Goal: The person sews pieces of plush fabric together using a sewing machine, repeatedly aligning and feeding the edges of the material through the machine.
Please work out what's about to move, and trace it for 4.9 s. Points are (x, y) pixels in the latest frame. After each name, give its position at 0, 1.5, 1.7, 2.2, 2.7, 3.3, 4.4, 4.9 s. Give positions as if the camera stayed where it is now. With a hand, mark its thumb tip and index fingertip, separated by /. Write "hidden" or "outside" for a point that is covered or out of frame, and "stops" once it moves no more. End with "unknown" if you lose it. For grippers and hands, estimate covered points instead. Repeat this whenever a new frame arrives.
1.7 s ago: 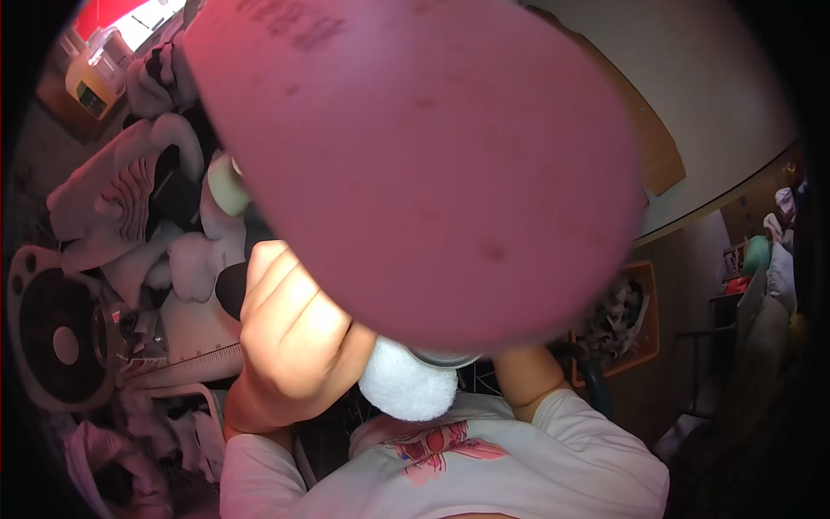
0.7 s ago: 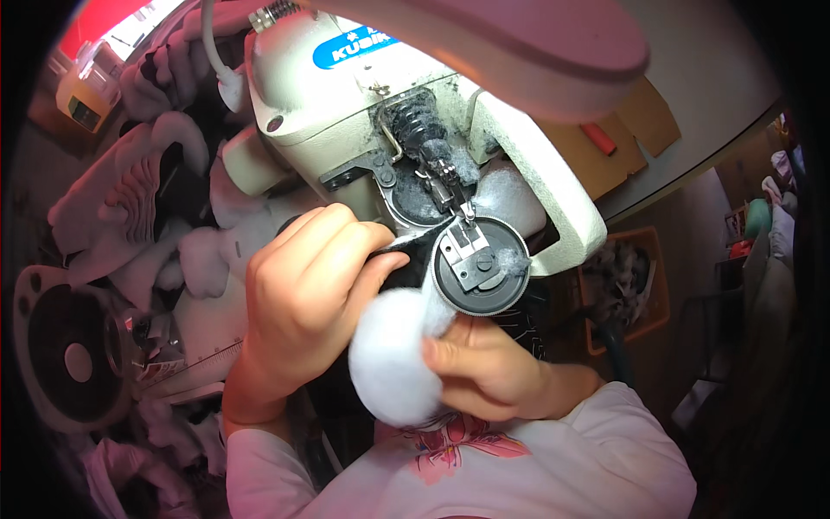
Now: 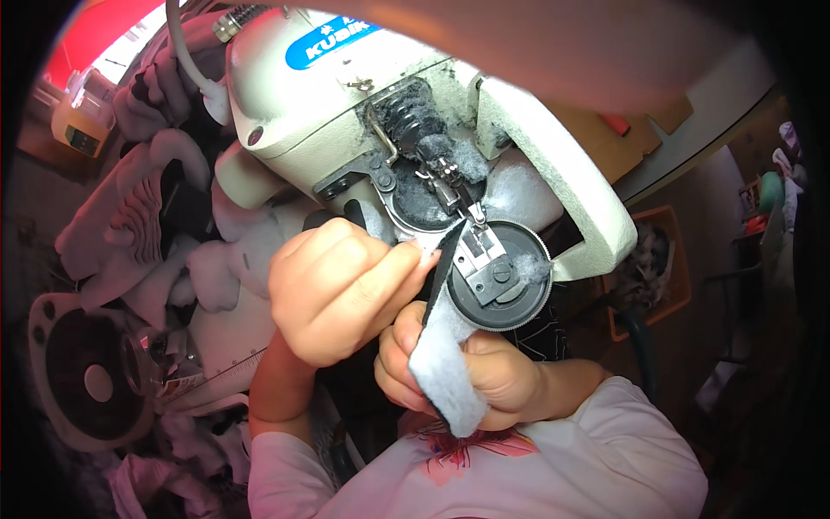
black and white plush fabric piece: (438, 318) (425, 269) (430, 273) (435, 281) (434, 252) (439, 256) (461, 233) (511, 196)
left hand: (424, 258)/(413, 243) (396, 259)/(359, 207) (398, 261)/(383, 228) (407, 258)/(395, 235) (393, 259)/(380, 234) (410, 255)/(392, 248) (423, 263)/(418, 240) (458, 247)/(446, 246)
right hand: (424, 353)/(404, 349) (429, 297)/(415, 281) (423, 315)/(427, 255) (421, 309)/(402, 275) (430, 313)/(401, 285) (437, 314)/(425, 308) (434, 308)/(465, 251) (469, 302)/(490, 253)

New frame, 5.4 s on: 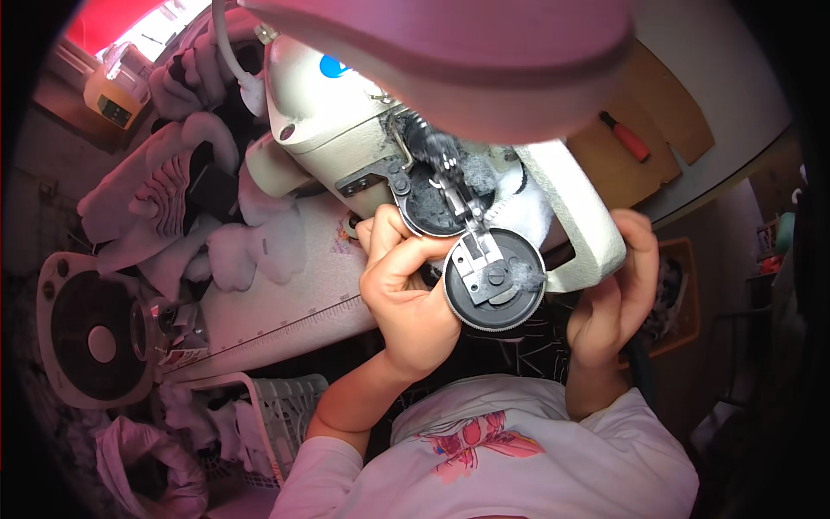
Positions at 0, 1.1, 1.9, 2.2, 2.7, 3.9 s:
black and white plush fabric piece: (519, 208) (469, 383) (473, 394) (452, 335) (459, 358) (449, 353)
left hand: (483, 257)/(467, 242) (463, 307)/(466, 315) (479, 352)/(474, 308) (431, 305)/(433, 304) (428, 315)/(436, 310) (451, 377)/(437, 296)
right hand: (590, 268)/(606, 214) (493, 344)/(489, 308) (470, 319)/(468, 280) (482, 329)/(511, 294) (465, 340)/(475, 308) (481, 344)/(446, 308)

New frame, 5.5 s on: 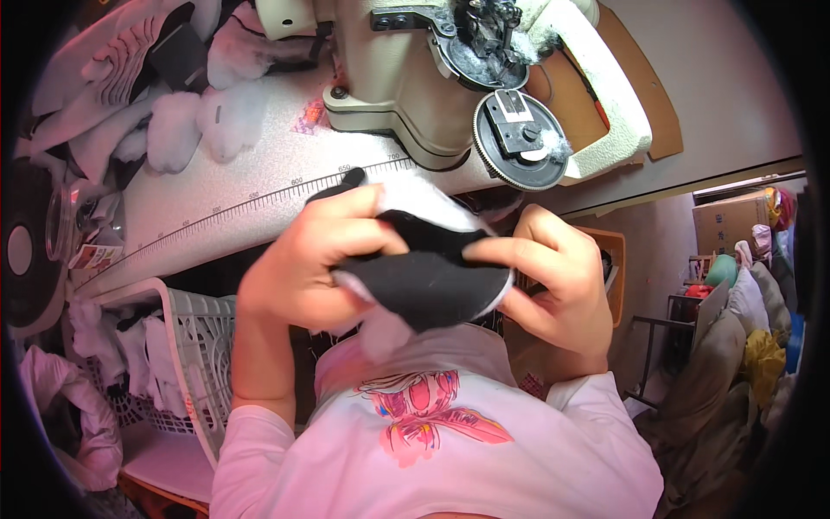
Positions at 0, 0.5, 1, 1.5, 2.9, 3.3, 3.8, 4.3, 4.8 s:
black and white plush fabric piece: (421, 259) (435, 260) (465, 249) (471, 239) (454, 244) (408, 196) (290, 76) (365, 90) (410, 156)
left hand: (385, 283)/(396, 253) (401, 259)/(414, 244) (468, 287)/(448, 255) (467, 268)/(458, 258) (446, 223)/(450, 203) (417, 142)/(403, 126) (431, 128)/(421, 106) (445, 133)/(446, 109) (394, 163)/(377, 140)
right hand: (496, 291)/(478, 256) (471, 318)/(485, 269) (483, 259)/(489, 246) (492, 249)/(490, 232) (475, 216)/(482, 194) (453, 137)/(455, 115) (459, 127)/(466, 112) (465, 132)/(473, 123) (471, 130)/(480, 127)

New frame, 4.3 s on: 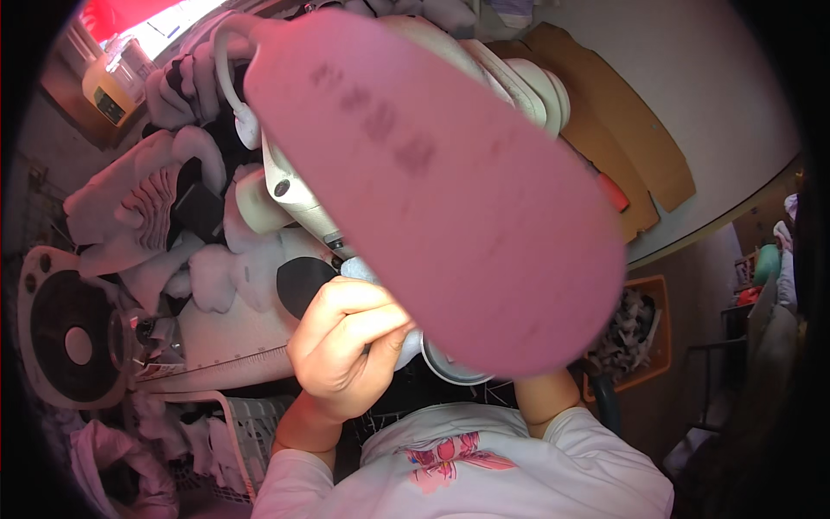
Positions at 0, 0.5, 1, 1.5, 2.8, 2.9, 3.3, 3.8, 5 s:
black and white plush fabric piece: (350, 275) (399, 324) (409, 340) (394, 333) (394, 327) (396, 329) (407, 323) (427, 324) (387, 352)
left hand: (417, 314)/(407, 306) (383, 337)/(364, 327) (386, 359)/(370, 346) (359, 339)/(344, 342) (354, 330)/(336, 331) (361, 329)/(343, 332) (379, 329)/(365, 329) (404, 323)/(389, 326) (386, 330)/(372, 310)
right hand: (451, 280)/(458, 269) (456, 279)/(463, 274) (479, 266)/(477, 254) (475, 282)/(478, 263) (472, 290)/(471, 269) (481, 293)/(480, 260) (486, 283)/(494, 257) (524, 259)/(531, 205) (410, 363)/(379, 355)

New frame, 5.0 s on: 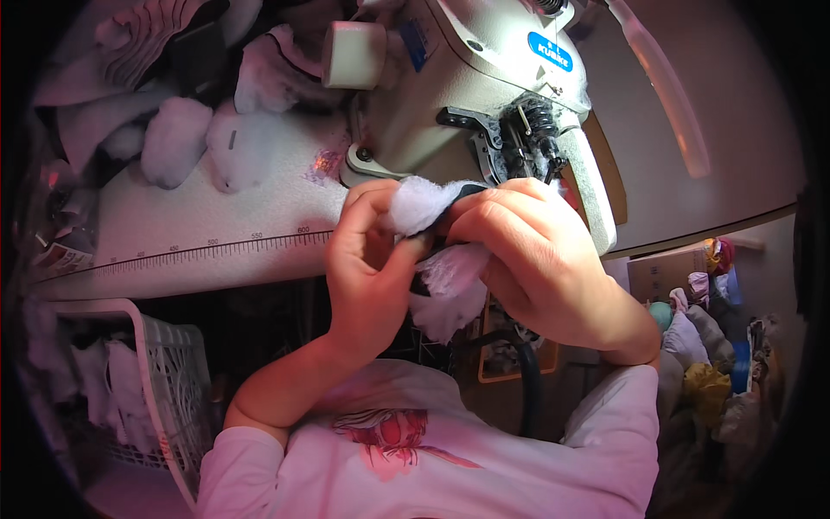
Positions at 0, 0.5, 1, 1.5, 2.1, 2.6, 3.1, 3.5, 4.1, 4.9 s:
black and white plush fabric piece: (438, 247) (438, 248) (443, 258) (437, 258) (440, 257) (429, 240) (469, 238) (470, 235) (481, 213) (474, 223)
left hand: (425, 229)/(416, 205) (421, 221)/(420, 221) (424, 232)/(426, 226) (418, 239)/(415, 233) (429, 257)/(400, 255) (401, 224)/(347, 117) (432, 236)/(437, 208) (446, 212)/(448, 200) (470, 223)/(427, 155) (473, 220)/(467, 205)
right hand: (472, 256)/(467, 235) (465, 306)/(454, 232) (479, 258)/(476, 236) (464, 240)/(465, 221) (495, 235)/(496, 214) (470, 221)/(458, 203) (604, 234)/(606, 213) (569, 204)/(554, 189) (636, 204)/(625, 188) (525, 252)/(505, 228)

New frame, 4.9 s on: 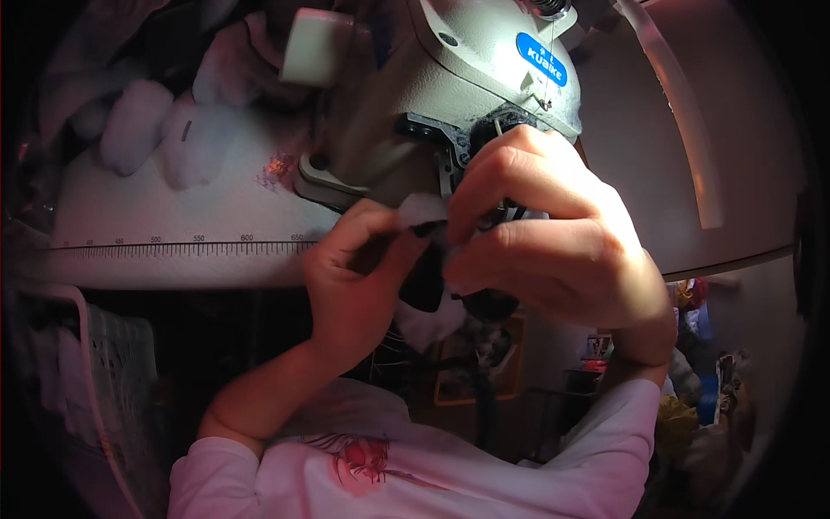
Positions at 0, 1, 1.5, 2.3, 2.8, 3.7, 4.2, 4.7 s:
black and white plush fabric piece: (425, 253) (437, 252) (432, 252) (446, 244) (462, 235) (443, 238) (437, 239) (429, 237)
left hand: (428, 247)/(422, 230) (421, 233)/(424, 221) (420, 234)/(424, 221) (429, 238)/(426, 229) (437, 251)/(435, 240) (423, 244)/(434, 234) (425, 246)/(433, 235) (426, 244)/(439, 230)
right hand: (482, 295)/(457, 267) (461, 269)/(463, 228) (468, 232)/(473, 213) (591, 315)/(553, 265) (660, 316)/(620, 311) (445, 269)/(449, 240) (421, 275)/(436, 242) (382, 284)/(413, 253)

